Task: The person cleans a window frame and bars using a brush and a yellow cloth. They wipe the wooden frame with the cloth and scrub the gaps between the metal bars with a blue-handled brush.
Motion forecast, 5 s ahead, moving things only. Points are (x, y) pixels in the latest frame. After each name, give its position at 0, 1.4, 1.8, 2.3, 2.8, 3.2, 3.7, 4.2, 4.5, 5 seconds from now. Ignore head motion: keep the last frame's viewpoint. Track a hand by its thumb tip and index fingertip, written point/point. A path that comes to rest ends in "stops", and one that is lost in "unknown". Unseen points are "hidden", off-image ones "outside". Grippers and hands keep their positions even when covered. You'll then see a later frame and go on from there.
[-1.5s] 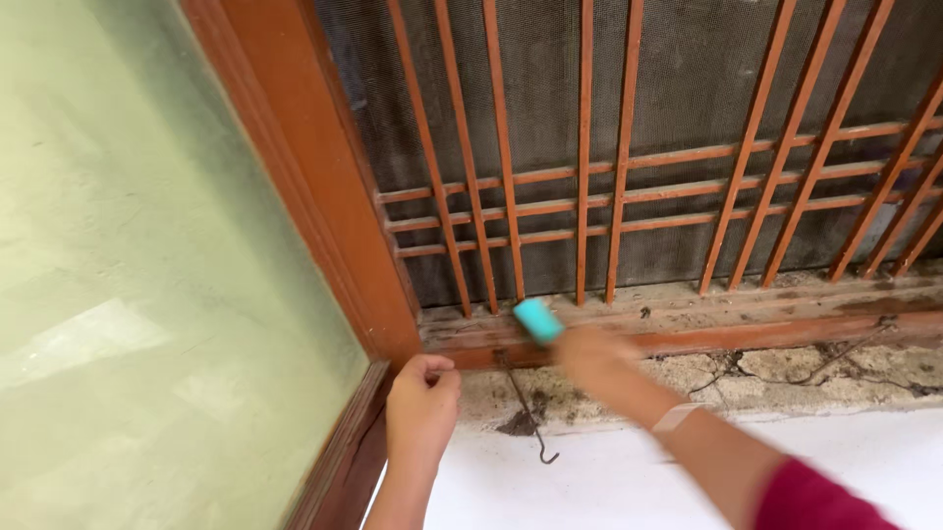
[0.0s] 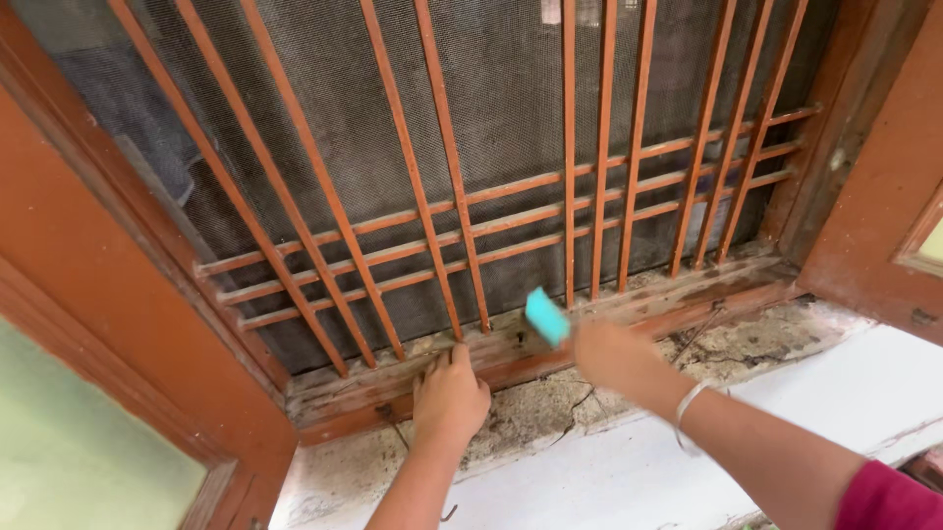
turquoise-handled brush: (572, 339) (769, 295) (707, 315) (710, 291) (628, 344) (610, 341) (543, 378) (599, 357) (625, 409) (644, 364)
left hand: (475, 375)/(462, 340) (589, 319)/(578, 296) (586, 323)/(579, 301) (547, 336)/(540, 299) (473, 383)/(463, 353) (425, 407)/(417, 387) (371, 434)/(365, 421) (434, 415)/(437, 400) (505, 363)/(506, 360) (507, 344)/(510, 347)
right hand: (585, 356)/(590, 347) (765, 301)/(779, 312) (699, 314)/(723, 318) (691, 308)/(700, 311) (586, 350)/(612, 352) (571, 356)/(574, 354) (507, 396)/(501, 392) (553, 368)/(588, 377) (576, 418)/(601, 427) (616, 361)/(640, 379)

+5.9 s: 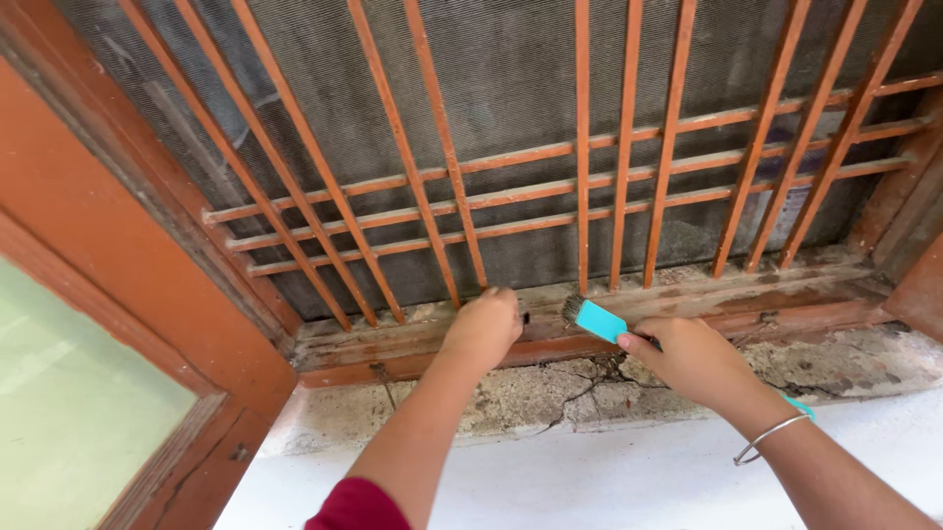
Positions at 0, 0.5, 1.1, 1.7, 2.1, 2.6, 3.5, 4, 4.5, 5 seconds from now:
turquoise-handled brush: (656, 347) (636, 324) (640, 331) (553, 398) (504, 430) (479, 459) outside outside outside outside
metal window stay hook: (390, 397) (390, 397) (390, 397) (390, 397) (390, 397) (398, 406) (409, 417) (413, 393) stops
left hand: (513, 322)/(508, 312) (499, 347)/(489, 356) (508, 319)/(515, 318) (403, 369)/(415, 347) (410, 374)/(408, 374) (428, 409)/(403, 390) (443, 478)/(443, 480) (558, 454)/(546, 407) (737, 381)/(706, 353) (730, 325)/(707, 329)
right hand: (620, 342)/(640, 355) (598, 320)/(620, 328) (605, 328)/(626, 335) (496, 401)/(526, 407) (451, 443)/(472, 438) (471, 461)/(497, 481) outside outside outside outside

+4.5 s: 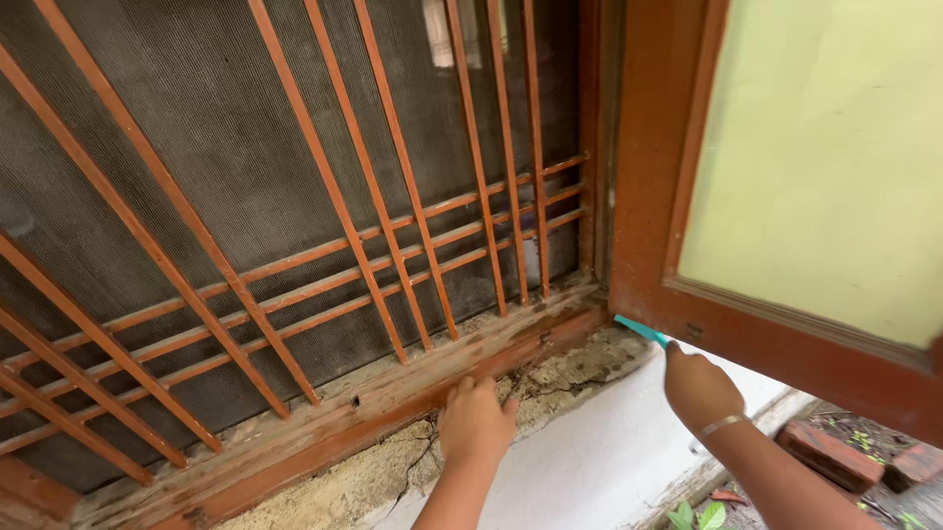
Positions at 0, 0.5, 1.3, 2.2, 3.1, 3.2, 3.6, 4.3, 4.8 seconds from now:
turquoise-handled brush: (660, 340) (639, 340) (615, 382) (526, 391) (486, 488) (570, 417) (503, 467) (669, 348) (643, 361)
metal window stay hook: (526, 371) (517, 354) (532, 336) (528, 334) (516, 338) (515, 339) (522, 335) (533, 331) (541, 328)
left hand: (514, 403)/(491, 389) (496, 360)/(485, 368) (510, 307)/(502, 325) (518, 316)/(513, 331) (492, 329)/(481, 357) (489, 334)/(478, 360) (504, 325)/(496, 347) (512, 323)/(507, 339) (521, 306)/(517, 326)
right hand: (679, 362)/(676, 349) (651, 357)/(658, 342) (631, 402)/(629, 385) (539, 414)/(547, 428) (530, 514)/(504, 494) (608, 445)/(602, 437) (567, 444)/(565, 437) (660, 370)/(665, 374) (661, 403)/(635, 376)

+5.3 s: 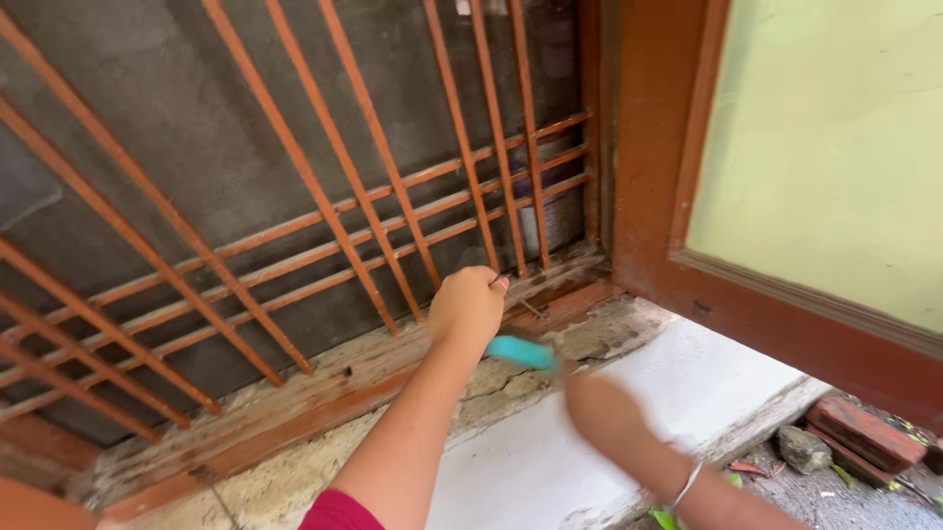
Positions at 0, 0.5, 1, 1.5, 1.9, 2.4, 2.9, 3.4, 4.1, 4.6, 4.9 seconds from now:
turquoise-handled brush: (551, 362) (634, 343) (553, 379) (477, 396) (468, 404) (449, 424) (418, 431) (338, 448) outside outside (471, 465)
metal window stay hook: (224, 505) (224, 505) (224, 505) (224, 505) (224, 505) outside outside outside outside outside outside
metal window stay hook: (525, 305) (521, 308) (549, 309) (548, 340) stops
left hand: (505, 277)/(496, 304) (510, 297)/(497, 320) (533, 330)/(543, 328) (323, 401)/(329, 395) (220, 512)/(228, 509) outside outside outside outside outside outside
right hand: (574, 399)/(574, 398) (632, 385)/(631, 380) (579, 406)/(569, 381) (491, 414)/(497, 414) (473, 404)/(484, 407) (448, 431)/(465, 427) (410, 445)/(417, 425) (326, 472)/(334, 455) outside outside (466, 491)/(476, 481)

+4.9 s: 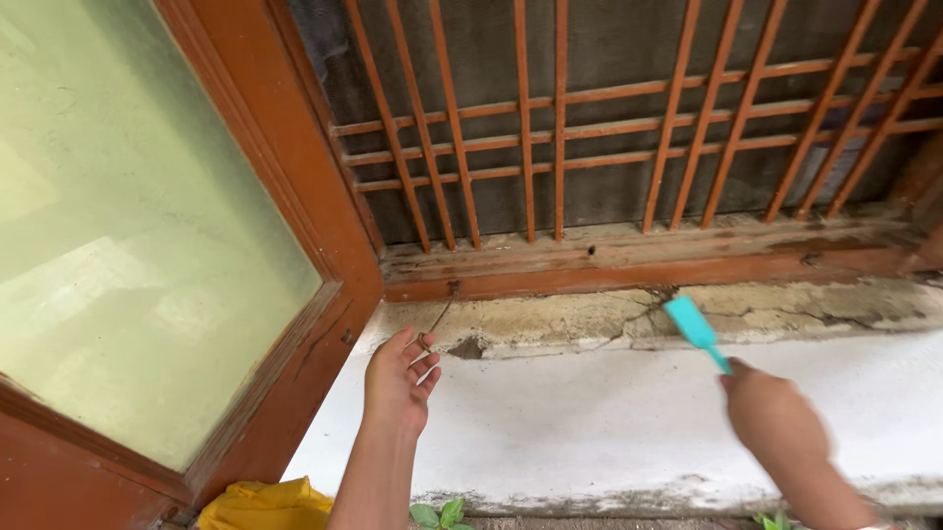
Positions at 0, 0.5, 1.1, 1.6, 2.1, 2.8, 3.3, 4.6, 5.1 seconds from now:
turquoise-handled brush: (719, 359) (710, 328) (525, 323) (550, 308) (527, 317) (468, 350) (473, 384) (546, 417) (543, 474)
metal window stay hook: (438, 321) (425, 319) (422, 288) (418, 273) (406, 268) (405, 285) (417, 281) (446, 335) (446, 335)
left hand: (411, 327)/(414, 328) (396, 315)/(400, 319) (396, 283)/(389, 277) (387, 272)/(381, 276) (381, 272)/(379, 276) (398, 292)/(394, 294) (419, 288)/(409, 285) (482, 367)/(469, 349) (446, 421)/(449, 422)
right hand: (712, 376)/(715, 376) (698, 330)/(701, 324) (532, 331)/(532, 327) (563, 322)/(554, 316) (541, 324)/(513, 316) (475, 357)/(477, 359) (468, 396)/(469, 389) (554, 413)/(536, 438) (549, 470)/(537, 496)

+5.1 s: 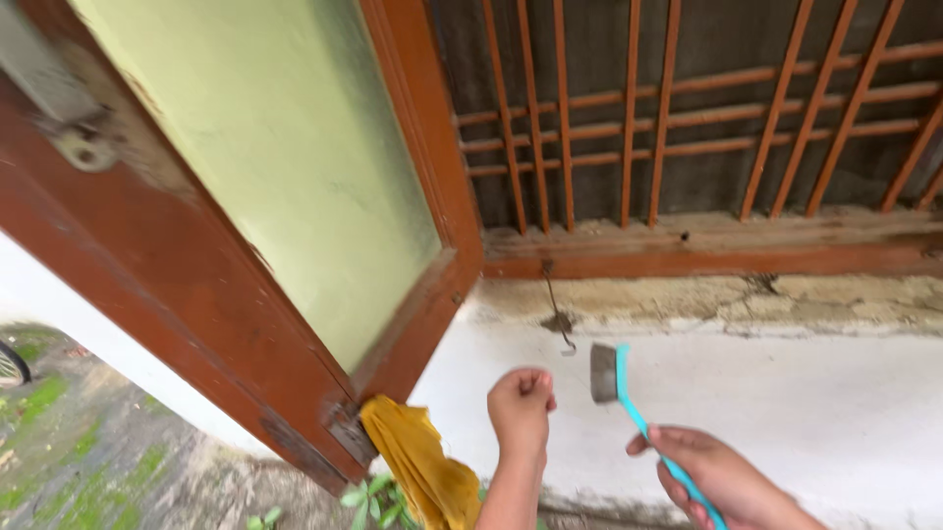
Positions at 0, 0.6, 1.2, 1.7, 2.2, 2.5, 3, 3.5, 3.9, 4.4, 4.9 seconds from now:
turquoise-handled brush: (645, 433) (556, 329) (493, 282) (496, 292) (495, 281) (495, 330) (489, 358) (518, 340) (552, 328) (576, 386) (594, 267)
wooden window shutter with frosted glass: (280, 147) (289, 149) (289, 146) (336, 169) (358, 156) stops
left hand: (551, 380)/(554, 382) (407, 349)/(424, 349) (368, 346)/(393, 346) (367, 348)/(391, 356) (402, 354)/(404, 361) (411, 356)/(410, 357) (418, 369)/(417, 368) (421, 364)/(421, 369) (430, 372)/(430, 376) (519, 343)/(521, 342) (482, 337)/(484, 334)
right hand: (653, 429)/(639, 453) (576, 352)/(560, 329) (516, 288)/(515, 291) (514, 301)/(527, 305) (508, 295)/(529, 298) (520, 330)/(503, 329) (508, 348)/(509, 350) (532, 352)/(543, 355) (576, 352)/(576, 353) (602, 405)/(590, 392) (614, 277)/(602, 265)

